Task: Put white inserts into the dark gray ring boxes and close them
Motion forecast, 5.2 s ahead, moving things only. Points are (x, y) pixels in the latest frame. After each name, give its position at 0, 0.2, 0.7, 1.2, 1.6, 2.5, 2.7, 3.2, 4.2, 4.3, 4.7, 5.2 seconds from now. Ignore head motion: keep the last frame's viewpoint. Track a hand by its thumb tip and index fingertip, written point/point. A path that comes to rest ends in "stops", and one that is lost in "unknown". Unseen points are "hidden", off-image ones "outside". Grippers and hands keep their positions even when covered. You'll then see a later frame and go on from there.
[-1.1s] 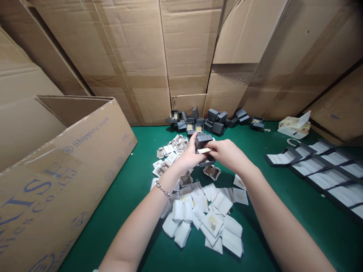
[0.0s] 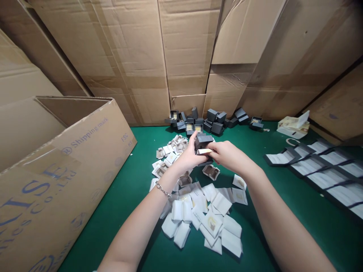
left hand: (210, 159)/(195, 132) (210, 158)/(196, 131) (209, 155)/(195, 130) (204, 151)/(195, 130) (203, 155)/(198, 134) (206, 152)/(205, 138) (203, 151)/(205, 139) (207, 157)/(207, 138) (197, 160)/(197, 135) (196, 160)/(197, 135) (196, 160)/(198, 135) (199, 158)/(195, 133)
right hand: (211, 152)/(209, 158) (210, 151)/(207, 155) (206, 150)/(204, 154) (204, 149)/(202, 152) (200, 147)/(202, 135) (200, 146)/(195, 141) (200, 145)/(195, 141) (205, 144)/(202, 136) (205, 151)/(198, 147) (205, 151)/(198, 148) (206, 151)/(197, 147) (201, 151)/(194, 149)

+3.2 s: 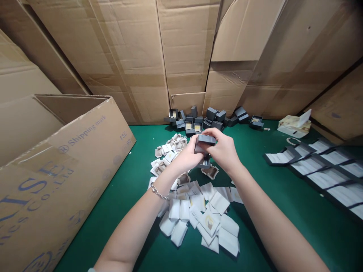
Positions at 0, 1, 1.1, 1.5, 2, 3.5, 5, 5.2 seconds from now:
dark gray ring box: (205, 146) (199, 149) (199, 149) (199, 149) (196, 146) (190, 140) (199, 146) (201, 148)
white ring cushion insert: hidden hidden hidden hidden hidden (191, 142) (200, 152) (200, 151)
white folded box liner: (210, 172) (210, 172) (210, 172) (210, 172) (210, 172) (208, 169) (207, 139) (209, 140)
left hand: (205, 156)/(206, 136) (195, 159)/(196, 134) (194, 159)/(195, 134) (194, 159)/(196, 133) (198, 157)/(194, 132) (191, 134)/(190, 133) (203, 144)/(201, 140) (204, 143)/(203, 139)
right hand: (203, 143)/(201, 135) (203, 150)/(196, 146) (203, 150)/(196, 147) (204, 150)/(195, 146) (200, 150)/(193, 148) (210, 172)/(205, 166) (205, 148)/(209, 136) (206, 150)/(207, 130)

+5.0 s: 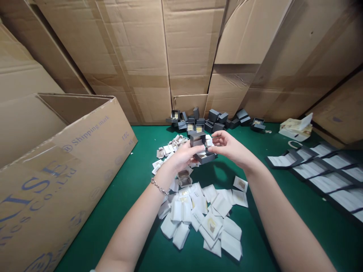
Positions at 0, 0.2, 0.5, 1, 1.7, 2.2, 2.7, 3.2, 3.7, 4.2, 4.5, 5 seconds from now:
dark gray ring box: (202, 147) (203, 149) (206, 151) (204, 148) (204, 146) (203, 145) (205, 149) (208, 152) (207, 154) (206, 154) (206, 154) (209, 156)
white folded box liner: (210, 141) (212, 142) (220, 137) (215, 139) (210, 139) (207, 140) (202, 142) (204, 144) (204, 146) (203, 147) (203, 147) (207, 150)
left hand: (206, 146)/(204, 141) (207, 145)/(205, 141) (197, 135)/(209, 142) (194, 134)/(207, 137) (195, 135)/(210, 137) (194, 136)/(209, 139) (193, 135)/(209, 139) (201, 137)/(209, 141) (203, 137)/(205, 143) (203, 136)/(202, 142) (203, 136)/(204, 141) (204, 140)/(209, 138)
right hand: (208, 150)/(211, 138) (209, 152)/(209, 132) (212, 145)/(215, 130) (208, 145)/(212, 132) (202, 146)/(208, 133) (199, 147)/(203, 131) (210, 140)/(205, 139) (209, 140)/(205, 140) (209, 142)/(206, 144) (208, 143)/(206, 146) (208, 142)/(206, 145) (211, 141)/(210, 146)

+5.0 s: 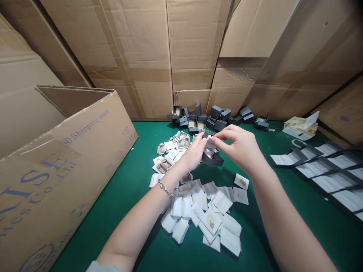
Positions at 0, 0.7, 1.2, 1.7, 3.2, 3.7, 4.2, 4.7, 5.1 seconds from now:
dark gray ring box: (211, 153) (208, 145) (206, 142) (205, 142) (205, 140) (206, 139) stops
white folded box liner: (209, 147) (208, 136) (203, 136) (201, 138) (203, 138) (203, 139) (205, 138) stops
left hand: (206, 136)/(211, 135) (205, 133)/(207, 129) (208, 141)/(204, 132) (210, 142)/(206, 131) (210, 141)/(207, 127) (211, 143)/(207, 129) (209, 140)/(207, 128) (206, 135)/(209, 131) (206, 134)/(209, 131)
right hand: (214, 138)/(212, 142) (215, 134)/(214, 133) (210, 136)/(206, 134) (208, 137)/(203, 137) (209, 138)/(206, 137) (208, 139)/(207, 139) (209, 137)/(212, 133) (208, 140)/(204, 132) (207, 139)/(204, 133)

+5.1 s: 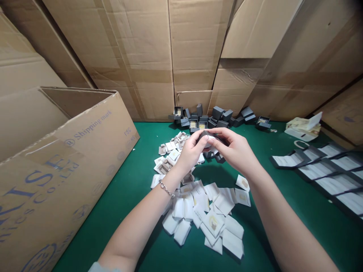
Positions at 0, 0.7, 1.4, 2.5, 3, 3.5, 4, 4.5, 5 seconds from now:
dark gray ring box: (210, 141) (215, 147) (219, 153) (203, 137) (212, 146) (211, 148) (205, 145) (193, 139) (193, 140)
white folded box liner: (208, 141) (212, 144) (216, 149) (201, 139) (212, 155) (215, 161) (209, 151) (196, 144) (196, 143)
white square lid insert: (243, 183) (243, 183) (243, 183) (243, 183) (243, 183) (243, 183) (243, 183) (243, 183) (251, 186)
left hand: (208, 135)/(211, 132) (216, 145)/(213, 129) (214, 149)/(211, 131) (200, 133)/(197, 131) (209, 149)/(205, 137) (211, 154)/(208, 151) (207, 142)/(206, 138) (194, 133)/(193, 129) (194, 134)/(192, 132)
right hand: (209, 140)/(206, 133) (213, 140)/(209, 133) (215, 146)/(213, 143) (205, 146)/(208, 140) (220, 141)/(215, 137) (218, 144)/(212, 138) (218, 132)/(215, 126) (222, 160)/(234, 164) (219, 157)/(229, 163)

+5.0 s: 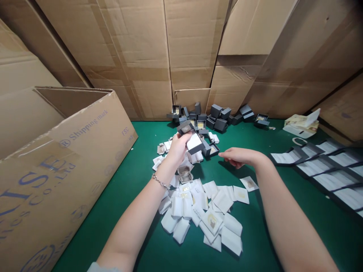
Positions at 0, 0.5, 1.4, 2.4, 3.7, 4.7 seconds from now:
dark gray ring box: (191, 138) (191, 138) (193, 140) (206, 149) (207, 148) (204, 144)
white folded box liner: (194, 142) (193, 141) (196, 144) (206, 152) (209, 151) (205, 147)
white square lid insert: (249, 184) (249, 183) (244, 161) (214, 138) (215, 137) (221, 135)
left hand: (192, 133)/(191, 131) (192, 133)/(191, 131) (196, 135)/(194, 131) (210, 147)/(208, 148) (208, 145)/(209, 144) (205, 141)/(205, 141)
right hand: (217, 155)/(228, 161) (223, 160)/(236, 165) (234, 154)/(239, 152) (215, 137)/(214, 136) (219, 141)/(210, 129) (220, 138)/(220, 134)

